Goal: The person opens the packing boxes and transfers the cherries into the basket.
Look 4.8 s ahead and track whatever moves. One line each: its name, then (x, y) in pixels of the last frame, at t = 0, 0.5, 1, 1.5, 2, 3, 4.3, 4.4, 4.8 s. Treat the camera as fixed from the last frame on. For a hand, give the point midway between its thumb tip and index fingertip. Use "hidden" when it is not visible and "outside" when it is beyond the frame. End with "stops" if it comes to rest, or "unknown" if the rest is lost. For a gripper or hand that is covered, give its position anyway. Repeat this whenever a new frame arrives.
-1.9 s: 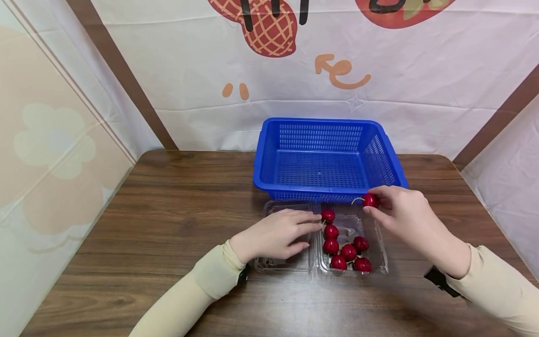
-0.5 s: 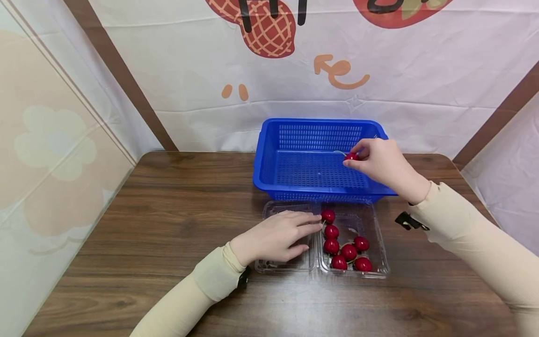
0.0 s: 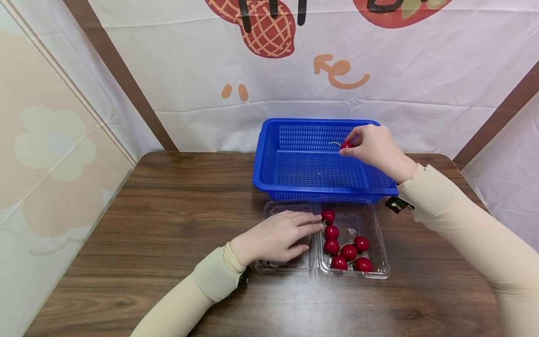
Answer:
red cherry with stem: (346, 147) (338, 139) (328, 133) (322, 131) (319, 135) (311, 154) (301, 165) (299, 165) (293, 166)
right hand: (332, 150) (324, 142) (315, 136) (310, 134) (307, 137) (300, 156) (290, 166) (288, 166) (282, 167)

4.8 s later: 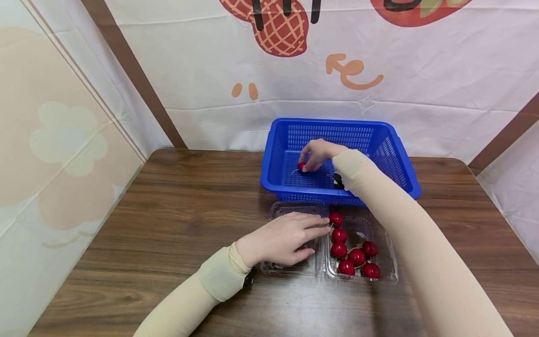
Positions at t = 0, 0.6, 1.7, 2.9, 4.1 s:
red cherry with stem: (302, 167) (293, 168) stops
right hand: (291, 167) (282, 169) (282, 168) (289, 162) (322, 149)

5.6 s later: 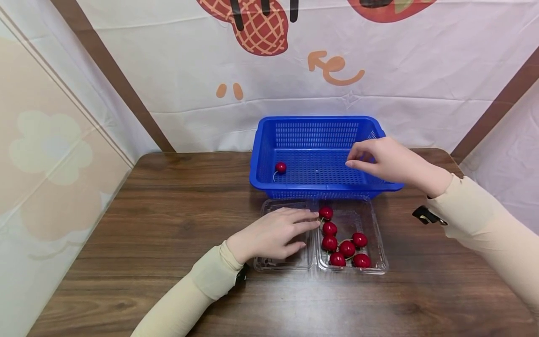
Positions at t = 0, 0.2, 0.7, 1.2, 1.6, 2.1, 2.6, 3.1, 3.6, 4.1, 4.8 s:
right hand: (337, 166) (340, 168) (337, 190) (332, 203) (327, 211) (321, 213) (318, 215) (315, 215) (316, 217) stops

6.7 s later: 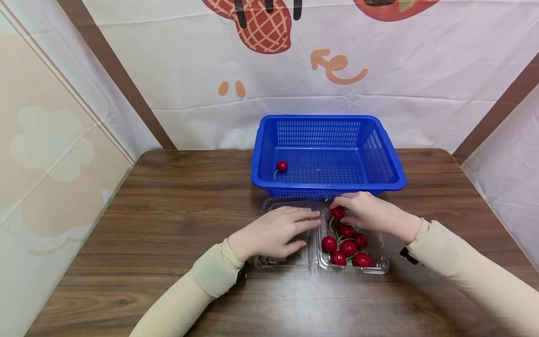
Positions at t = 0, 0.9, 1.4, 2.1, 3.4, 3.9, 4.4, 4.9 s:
red cherry with stem: (338, 213) (344, 212) (348, 207) (349, 197) (347, 172) (343, 163) (336, 156) (329, 150)
right hand: (325, 215) (332, 215) (336, 210) (337, 200) (334, 176) (330, 167) (323, 161) (316, 155)

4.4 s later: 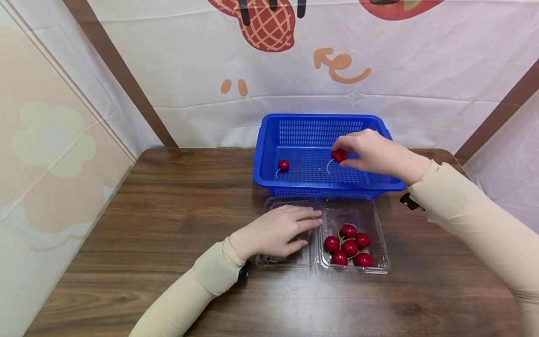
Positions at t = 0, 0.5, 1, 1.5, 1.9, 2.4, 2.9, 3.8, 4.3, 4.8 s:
red cherry with stem: (339, 155) (332, 149) (323, 143) (317, 140) (314, 138) (310, 140) (307, 142) (302, 149) (299, 153) (297, 157)
right hand: (326, 160) (319, 154) (310, 148) (304, 144) (301, 143) (297, 144) (295, 145) (289, 152) (287, 155) (286, 159)

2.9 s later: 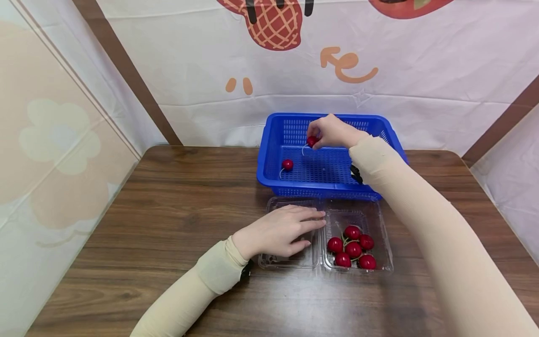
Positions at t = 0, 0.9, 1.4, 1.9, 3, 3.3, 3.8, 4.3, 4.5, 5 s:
red cherry with stem: (312, 141) (306, 149) (303, 153) (302, 156) (298, 162) stops
right hand: (300, 144) (294, 151) (291, 155) (290, 159) (287, 163) stops

